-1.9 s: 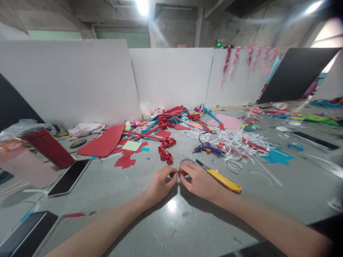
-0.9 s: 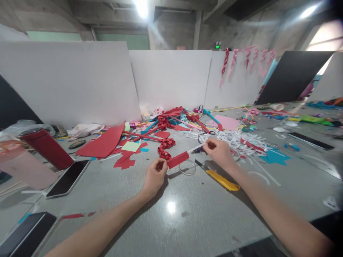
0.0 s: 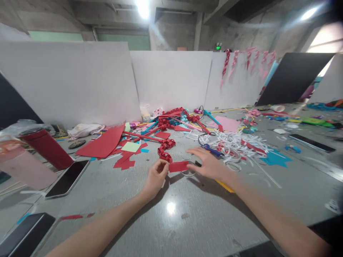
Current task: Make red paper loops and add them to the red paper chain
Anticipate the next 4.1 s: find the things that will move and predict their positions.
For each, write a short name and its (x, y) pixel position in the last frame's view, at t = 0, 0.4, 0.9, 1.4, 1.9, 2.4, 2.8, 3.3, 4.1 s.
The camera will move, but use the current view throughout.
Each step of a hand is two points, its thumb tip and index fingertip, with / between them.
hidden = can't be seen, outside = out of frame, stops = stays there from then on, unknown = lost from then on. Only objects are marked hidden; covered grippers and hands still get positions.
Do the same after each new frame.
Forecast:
left hand: (169, 164)/(169, 167) (172, 166)/(171, 169) (166, 162)/(169, 166) (172, 164)/(172, 162) (179, 171)/(176, 170) (175, 168)/(174, 164) (179, 174)/(176, 169) (177, 169)/(175, 169) (179, 174)/(179, 171)
right hand: (190, 164)/(186, 152) (181, 179)/(178, 168) (183, 175)/(178, 166) (183, 176)/(178, 167) (179, 178)/(176, 170) (180, 177)/(177, 171) (182, 179)/(178, 170) (183, 174)/(181, 171) (183, 172)/(181, 172)

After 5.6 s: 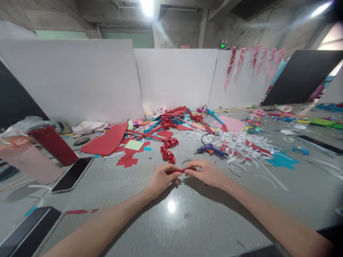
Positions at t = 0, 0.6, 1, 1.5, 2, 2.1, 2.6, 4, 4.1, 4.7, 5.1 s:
red paper strip: (182, 171) (182, 173) (182, 171) (182, 172) (182, 167) (182, 167) (185, 160) (183, 160) (183, 159) (183, 159) (185, 162)
left hand: (183, 173)/(182, 173) (181, 174)/(182, 178) (180, 173)/(181, 177) (180, 174)/(181, 179) (177, 168)/(178, 177) (174, 166)/(176, 172) (172, 172)/(178, 166) (176, 154)/(172, 152) (178, 153)/(175, 152) (181, 156)/(177, 157) (179, 155)/(176, 153)
right hand: (186, 172)/(184, 174) (186, 175)/(184, 178) (187, 174)/(185, 176) (186, 171)/(190, 177) (188, 166)/(189, 172) (188, 166)/(189, 171) (192, 161)/(193, 167) (186, 162)/(189, 171) (186, 161)/(188, 170) (186, 162)/(185, 164) (186, 169)/(182, 164)

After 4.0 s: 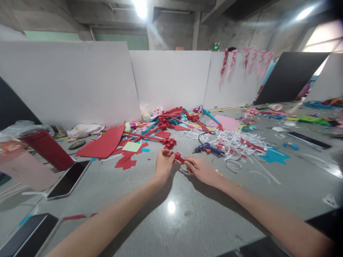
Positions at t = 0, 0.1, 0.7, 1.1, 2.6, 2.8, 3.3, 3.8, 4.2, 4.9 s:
left hand: (174, 154)/(171, 152) (176, 153)/(173, 153) (179, 156)/(176, 157) (178, 155)/(174, 153) (184, 162)/(186, 161) (184, 162)/(187, 159) (186, 165)/(191, 160) (189, 167)/(191, 159) (185, 160)/(182, 153) (183, 159)/(175, 149)
right hand: (184, 162)/(188, 171) (185, 161)/(187, 169) (185, 162)/(184, 163) (184, 169)/(181, 164) (185, 163)/(186, 167) (185, 162)/(187, 167) (187, 162)/(189, 168) unknown

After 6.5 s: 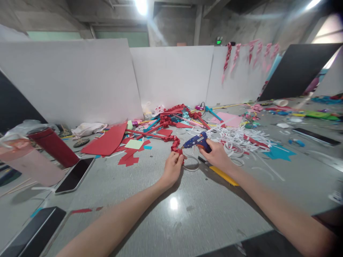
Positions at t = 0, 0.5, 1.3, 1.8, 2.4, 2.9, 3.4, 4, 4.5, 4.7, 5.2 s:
red paper strip: (180, 152) (180, 152) (179, 152) (180, 152) (183, 154) (185, 156) (184, 154) (184, 157) (185, 158) stops
blue hot glue gun: (197, 140) (197, 140) (197, 140) (203, 146) (208, 146) stops
left hand: (182, 155)/(187, 160) (183, 154)/(187, 160) (182, 155)/(186, 160) (182, 155)/(187, 160) (186, 156)/(187, 163) (182, 155)/(186, 163) (184, 155)/(182, 150) (185, 155)/(184, 156) (184, 156)/(183, 156) (183, 158)/(184, 157) (184, 160)/(187, 157)
right hand: (200, 148)/(206, 150) (201, 148)/(205, 150) (202, 147)/(205, 149) (205, 149)/(208, 149) (187, 157)/(185, 158) (188, 155)/(186, 157) (187, 156)/(186, 158) (186, 157)/(185, 158) (187, 157)/(191, 162) (188, 158)/(193, 163) (189, 159)/(194, 164)

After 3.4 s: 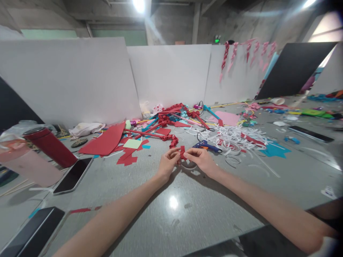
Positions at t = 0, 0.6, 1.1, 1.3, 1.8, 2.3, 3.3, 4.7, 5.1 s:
red paper strip: (182, 153) (182, 155) (183, 157) (184, 157) (185, 159) (185, 160) (184, 159) stops
left hand: (182, 153)/(180, 149) (183, 154)/(182, 154) (182, 155)/(181, 155) (181, 156)/(182, 155) (181, 159)/(185, 156) (181, 159)/(187, 155) (181, 158)/(185, 154) (182, 158)/(187, 157) (183, 157)/(183, 151)
right hand: (184, 155)/(184, 157) (184, 156)/(183, 157) (185, 155)/(189, 161) (185, 157)/(190, 162) (187, 158)/(192, 162) (187, 158)/(192, 162) (186, 158)/(185, 161) stops

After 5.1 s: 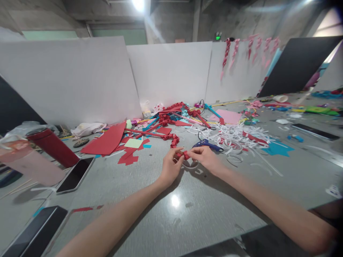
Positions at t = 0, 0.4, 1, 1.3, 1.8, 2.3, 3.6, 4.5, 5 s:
left hand: (184, 156)/(184, 150) (183, 152)/(184, 158) (185, 154)/(185, 158) (185, 155)/(185, 158) (184, 154)/(185, 158) (182, 152)/(182, 156) (185, 154)/(184, 158) (183, 151)/(184, 157) (182, 152)/(181, 155)

